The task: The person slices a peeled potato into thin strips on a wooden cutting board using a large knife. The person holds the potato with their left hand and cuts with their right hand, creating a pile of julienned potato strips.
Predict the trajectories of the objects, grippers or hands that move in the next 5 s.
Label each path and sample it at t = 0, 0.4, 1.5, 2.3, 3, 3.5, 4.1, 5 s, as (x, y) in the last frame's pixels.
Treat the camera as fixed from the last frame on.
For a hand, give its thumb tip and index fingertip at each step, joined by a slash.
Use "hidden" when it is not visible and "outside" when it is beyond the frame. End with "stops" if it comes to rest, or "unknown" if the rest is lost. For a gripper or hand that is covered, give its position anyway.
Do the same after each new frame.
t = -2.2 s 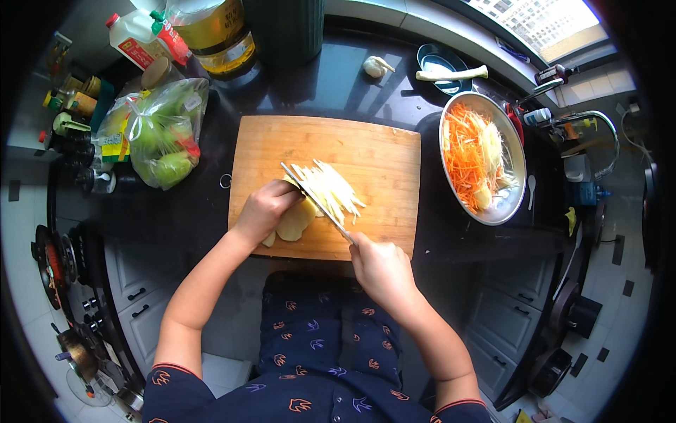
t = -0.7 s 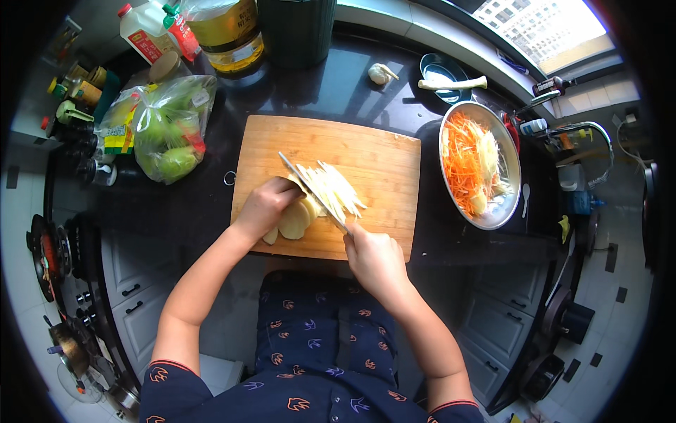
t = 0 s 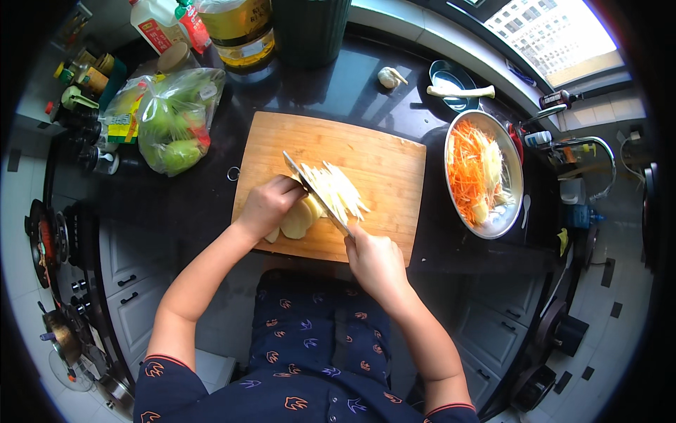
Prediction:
large steel kitchen knife: (316, 192) (310, 189) (318, 185) (311, 189) (313, 186) (328, 207) (320, 185) (321, 192)
right hand: (350, 239)/(350, 234) (342, 234)/(345, 232) (348, 232)/(347, 227) (343, 232)/(346, 230) (341, 230)/(344, 226) (355, 253)/(355, 241) (343, 229)/(345, 221) (346, 237)/(348, 229)

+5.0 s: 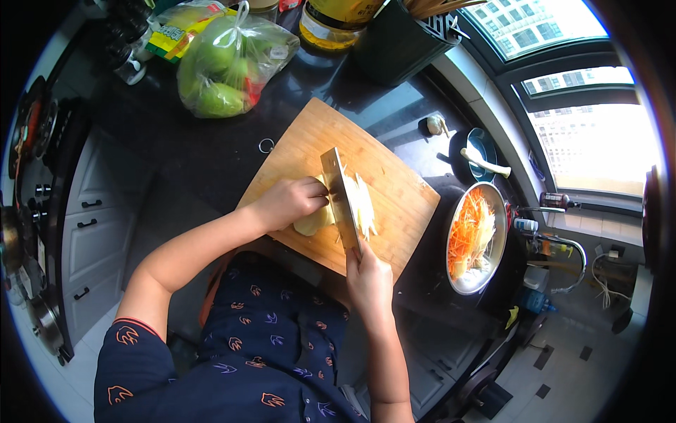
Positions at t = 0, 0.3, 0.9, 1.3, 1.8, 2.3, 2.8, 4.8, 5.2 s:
large steel kitchen knife: (342, 200) (334, 204) (332, 191) (336, 203) (330, 213) (335, 210) (329, 191) (322, 211) (320, 187)
left hand: (314, 204)/(325, 200) (312, 205)/(325, 201) (308, 204)/(319, 201) (309, 203)/(319, 198) (307, 205)/(321, 199) (309, 204)/(320, 199) (308, 203)/(317, 201) (296, 202)/(307, 198) (297, 202)/(307, 199)
right hand: (350, 250)/(353, 243) (347, 257)/(349, 247) (344, 238)/(346, 234) (351, 257)/(353, 246) (348, 265)/(350, 255) (351, 263)/(352, 250) (342, 239)/(344, 236) (343, 265)/(343, 252) (337, 238)/(336, 232)

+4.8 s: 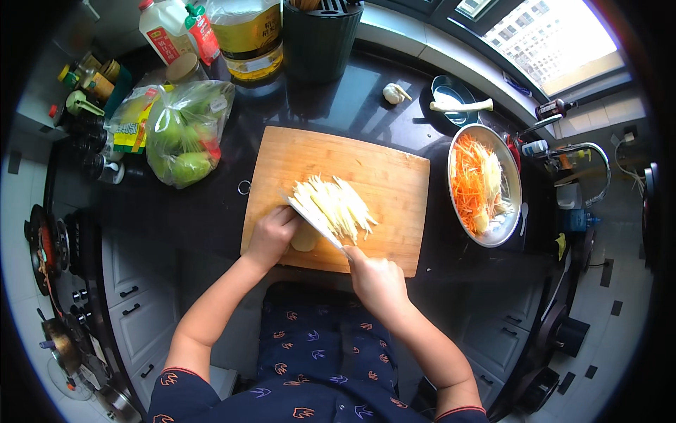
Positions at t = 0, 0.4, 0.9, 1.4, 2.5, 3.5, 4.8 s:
large steel kitchen knife: (316, 223) (305, 203) (308, 226) (307, 213) (306, 222) (300, 211) (309, 227)
right hand: (354, 265)/(351, 253) (340, 242)/(338, 237) (351, 269)/(346, 256) (346, 258)/(342, 248) (349, 264)/(345, 256) (338, 250)/(334, 242) (353, 264)/(350, 256)

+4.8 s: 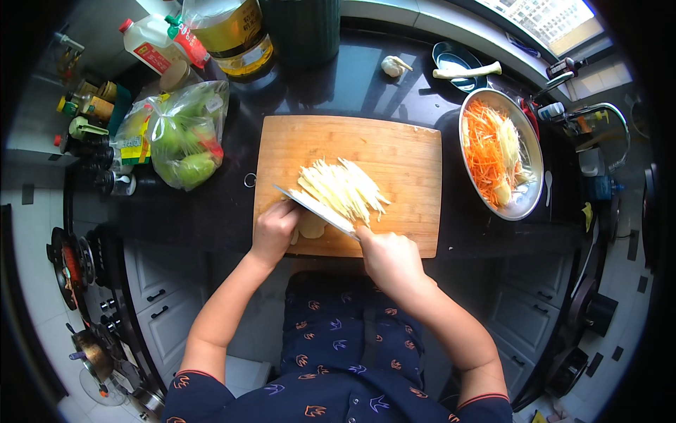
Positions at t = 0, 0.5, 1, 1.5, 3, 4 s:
large steel kitchen knife: (319, 213) (319, 209) (306, 200) (318, 208) (326, 195) (318, 187)
peeled potato slices: (306, 223) (306, 220) (306, 222) (307, 221) (315, 212) (313, 211)
left hand: (294, 216)/(301, 208) (296, 213)/(302, 206) (292, 214)/(302, 208) (297, 215)/(307, 210) (309, 205)/(315, 199) (307, 209)/(312, 205)
right hand: (368, 246)/(364, 238) (372, 246)/(370, 241) (355, 237)/(354, 233) (367, 244)/(366, 241) (360, 225)/(365, 218) (355, 221)/(363, 215)

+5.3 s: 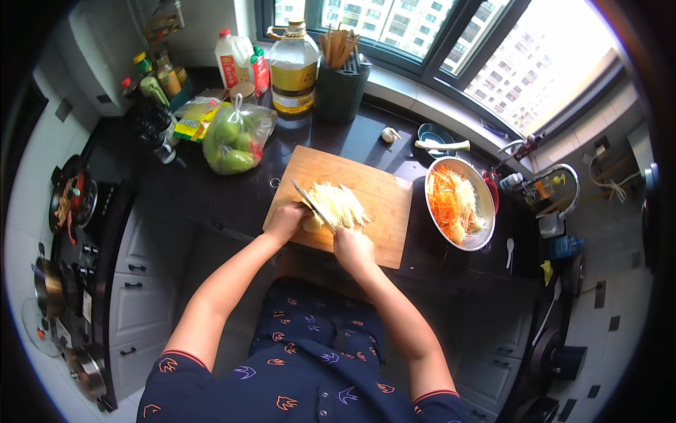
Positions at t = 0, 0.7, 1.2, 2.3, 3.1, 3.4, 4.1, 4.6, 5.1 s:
large steel kitchen knife: (314, 206) (313, 206) (311, 207) (311, 210) (313, 215) (309, 209) (319, 222) (313, 212) (311, 211)
right hand: (338, 236)/(338, 235) (333, 237)/(333, 234) (332, 236)/(331, 235) (336, 242)/(335, 241) (334, 243)/(333, 241) (333, 244)/(332, 243) (342, 251)/(340, 249) (339, 242)/(338, 241) (336, 245)/(335, 244)

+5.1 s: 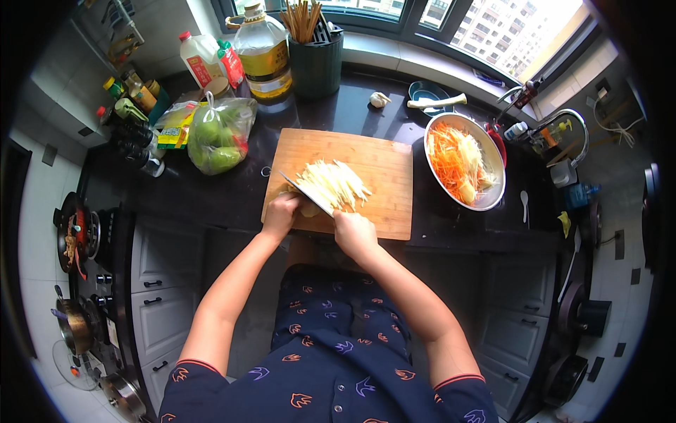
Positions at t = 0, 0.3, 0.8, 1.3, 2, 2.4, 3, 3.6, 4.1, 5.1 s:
large steel kitchen knife: (307, 194) (308, 194) (305, 192) (310, 199) (304, 191) (304, 191) (308, 201) (306, 207) (306, 203) (314, 208)
left hand: (298, 205)/(304, 203) (296, 205)/(305, 202) (298, 206)/(305, 202) (300, 209)/(307, 206) (286, 198)/(292, 193) (288, 206)/(297, 203) (298, 207)/(303, 204) (294, 213)/(298, 212) (297, 215)/(303, 210) (301, 220)/(305, 216)
right hand: (340, 224)/(339, 223) (341, 221)/(339, 221) (337, 220)/(337, 219) (342, 227)/(342, 226) (337, 219)/(337, 218) (337, 220)/(337, 220) (340, 228)/(340, 229) (342, 241)/(342, 236) (340, 236)/(340, 230) (346, 239)/(344, 235)

